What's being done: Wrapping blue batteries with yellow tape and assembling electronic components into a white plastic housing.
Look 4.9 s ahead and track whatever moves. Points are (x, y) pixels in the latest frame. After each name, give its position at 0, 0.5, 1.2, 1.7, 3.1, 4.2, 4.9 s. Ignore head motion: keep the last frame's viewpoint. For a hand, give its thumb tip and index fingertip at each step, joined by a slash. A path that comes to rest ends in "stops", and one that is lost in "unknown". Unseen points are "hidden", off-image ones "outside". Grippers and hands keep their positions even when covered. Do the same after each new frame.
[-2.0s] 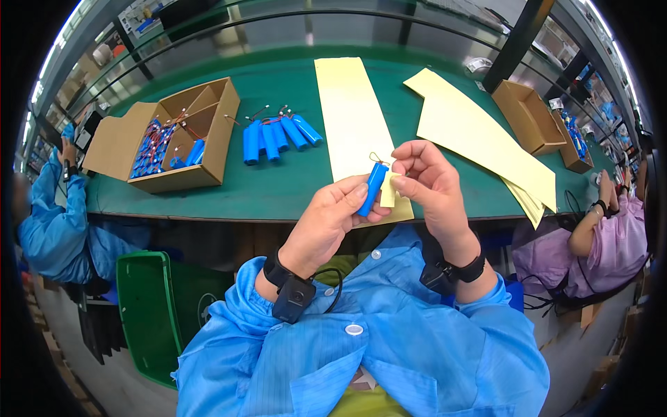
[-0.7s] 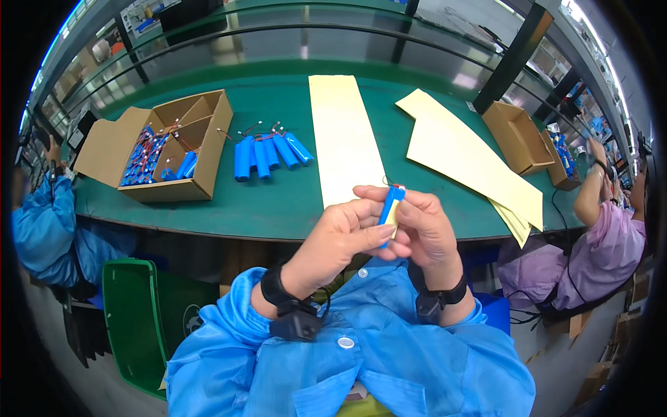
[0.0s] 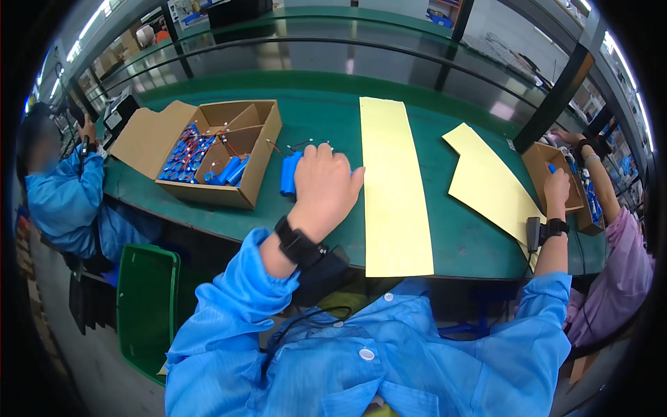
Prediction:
blue battery with wire lead: (344, 162) (343, 155) (361, 122) (357, 122) (354, 135) (355, 140) (349, 134)
small yellow tape piece: hidden hidden hidden (370, 135) (365, 137) (362, 146) (352, 138)
left hand: (359, 172)/(338, 169) (344, 168)/(326, 166) (366, 116)/(364, 124) (360, 127)/(350, 126) (342, 132)/(357, 132) (346, 138)/(356, 136) (351, 136)/(348, 136)
right hand: (552, 177)/(557, 169) (551, 169)/(552, 174) (379, 141)/(383, 139) (380, 140)/(381, 141) (369, 127)/(373, 128) (365, 138)/(370, 137) (356, 138)/(345, 141)

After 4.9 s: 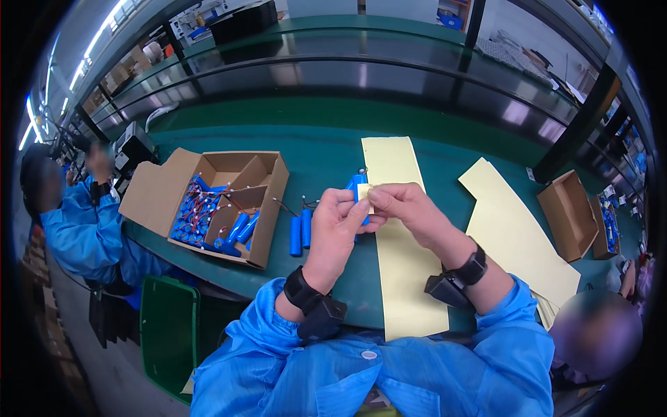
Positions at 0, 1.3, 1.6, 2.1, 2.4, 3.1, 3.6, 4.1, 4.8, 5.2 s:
blue battery with wire lead: (361, 198) (399, 213) (390, 210) (528, 137) hidden hidden hidden hidden hidden hidden
blue battery with wire lead: hidden (367, 236) (367, 236) (367, 236) (367, 233) (357, 167) (366, 175) (369, 175) (366, 187) (368, 188)
blue battery with wire lead: hidden (286, 189) (290, 211) stops
left hand: (363, 197)/(361, 194) (314, 174)/(324, 174) (343, 205)/(345, 171) (366, 240)/(353, 202) (385, 246)/(373, 236) (361, 167)/(356, 159) (367, 175)/(361, 168) (369, 176)/(359, 167) (368, 176)/(380, 173) (376, 181)/(385, 178)
right hand: (369, 198)/(358, 196) (394, 220)/(394, 219) (388, 213)/(372, 217) (526, 145)/(523, 126) (581, 207)/(583, 208) (382, 190)/(385, 182) (383, 184)/(388, 179) (385, 179)/(390, 166) (393, 176)/(401, 160) (389, 179)/(397, 164)

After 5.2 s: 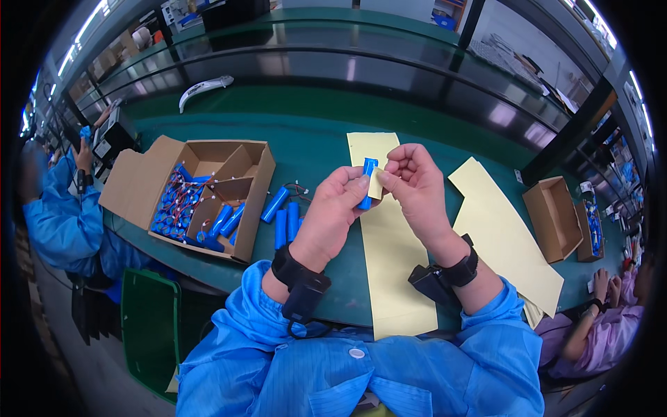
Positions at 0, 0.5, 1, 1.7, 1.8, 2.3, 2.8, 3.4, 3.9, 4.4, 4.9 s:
blue battery with wire lead: (368, 183) (411, 185) (475, 174) hidden hidden hidden hidden hidden hidden hidden hidden
blue battery with wire lead: hidden hidden hidden (327, 209) (322, 203) (388, 186) (383, 185) (394, 194) (399, 200) (416, 206) (516, 195)
small yellow tape piece: hidden hidden hidden hidden hidden hidden (412, 218) (413, 201) (407, 201) (420, 209) hidden
left hand: (368, 176)/(376, 173) (384, 193)/(383, 174) (362, 211)/(366, 207) (330, 223)/(311, 216) (328, 215)/(309, 217) (392, 191)/(388, 201) (386, 188)/(384, 198) (386, 185)/(402, 191) (398, 193)/(407, 197) (417, 214)/(419, 201) (374, 229)/(369, 217)
right hand: (380, 174)/(389, 159) (384, 176)/(371, 180) (470, 146)/(437, 151) (561, 201)/(562, 200) (529, 184)/(526, 172) (407, 201)/(411, 196) (419, 214)/(420, 208) (420, 194)/(425, 188) (414, 194)/(421, 190) (427, 195)/(407, 192) (528, 172)/(507, 155)

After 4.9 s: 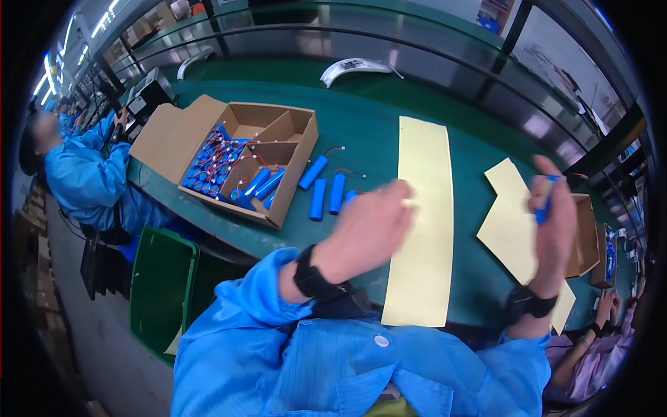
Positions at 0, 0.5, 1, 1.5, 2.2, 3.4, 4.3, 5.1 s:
blue battery with wire lead: (350, 199) (342, 182) (410, 167) (406, 167) (427, 188) (547, 190) hidden hidden
white plastic housing with circuit board: (355, 67) (355, 67) (355, 67) (355, 67) (355, 67) (355, 67) (466, 105) (420, 222)
left hand: (409, 209)/(405, 197) (348, 187)/(331, 189) (412, 169)/(410, 178) (407, 170)/(404, 177) (418, 168)/(436, 183) (414, 215)/(409, 212) (397, 171)/(398, 159) (428, 209)/(435, 204)
right hand: (559, 178)/(540, 158) (578, 242)/(582, 244) (435, 189)/(440, 189) (440, 192)/(443, 191) (437, 179)/(443, 181) (554, 184)/(544, 167) (463, 105)/(459, 95) (502, 263)/(515, 231)

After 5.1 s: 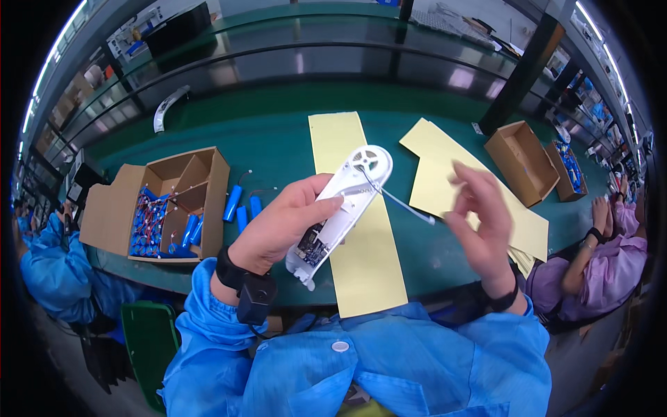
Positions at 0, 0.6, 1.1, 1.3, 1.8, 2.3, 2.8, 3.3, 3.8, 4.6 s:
white plastic housing with circuit board: (338, 214) (336, 262) (336, 262) (336, 262) (337, 266) (334, 278) (336, 280) (345, 283) (355, 279) (360, 280)
left hand: (341, 198)/(352, 190) (336, 233)/(337, 225) (339, 215)/(342, 218) (336, 217)/(340, 218) (349, 258)/(339, 232) (348, 300)/(327, 261) (346, 298)/(327, 261) (350, 295)/(330, 262) stops
right hand: (443, 222)/(440, 186) (358, 227)/(356, 222) (357, 224)/(355, 218) (354, 225)/(351, 218) (363, 234)/(366, 230) (354, 272)/(352, 264) (352, 271)/(352, 263) (354, 276)/(347, 262) (356, 264)/(351, 258) (354, 265)/(352, 258)

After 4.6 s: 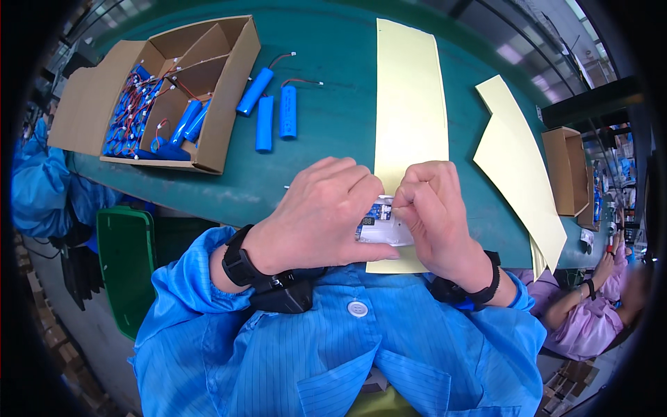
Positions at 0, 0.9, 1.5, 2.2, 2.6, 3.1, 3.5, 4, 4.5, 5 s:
white plastic housing with circuit board: (379, 222) (361, 226) (357, 201) (504, 48) (504, 48) (504, 48) (504, 48) (504, 48) (504, 48) hidden
white plastic housing with circuit board: outside outside outside outside outside (428, 178) (406, 216) (420, 212) (419, 226) (409, 222)
left hand: (386, 249)/(373, 199) (379, 245)/(370, 206) (381, 232)/(376, 184) (408, 120)/(413, 80) (348, 35)/(350, 27) (421, 179)/(428, 164) (402, 198)/(405, 173) (421, 174)/(411, 169) (431, 206)/(422, 174) (401, 241)/(413, 195)
right hand: (398, 212)/(403, 204) (389, 224)/(397, 209) (412, 237)/(408, 173) (410, 9)/(402, 5) (413, 58)/(398, 48) (473, 199)/(464, 185) (420, 187)/(416, 174) (432, 185)/(434, 176) (441, 188)/(450, 186) (431, 219)/(439, 212)

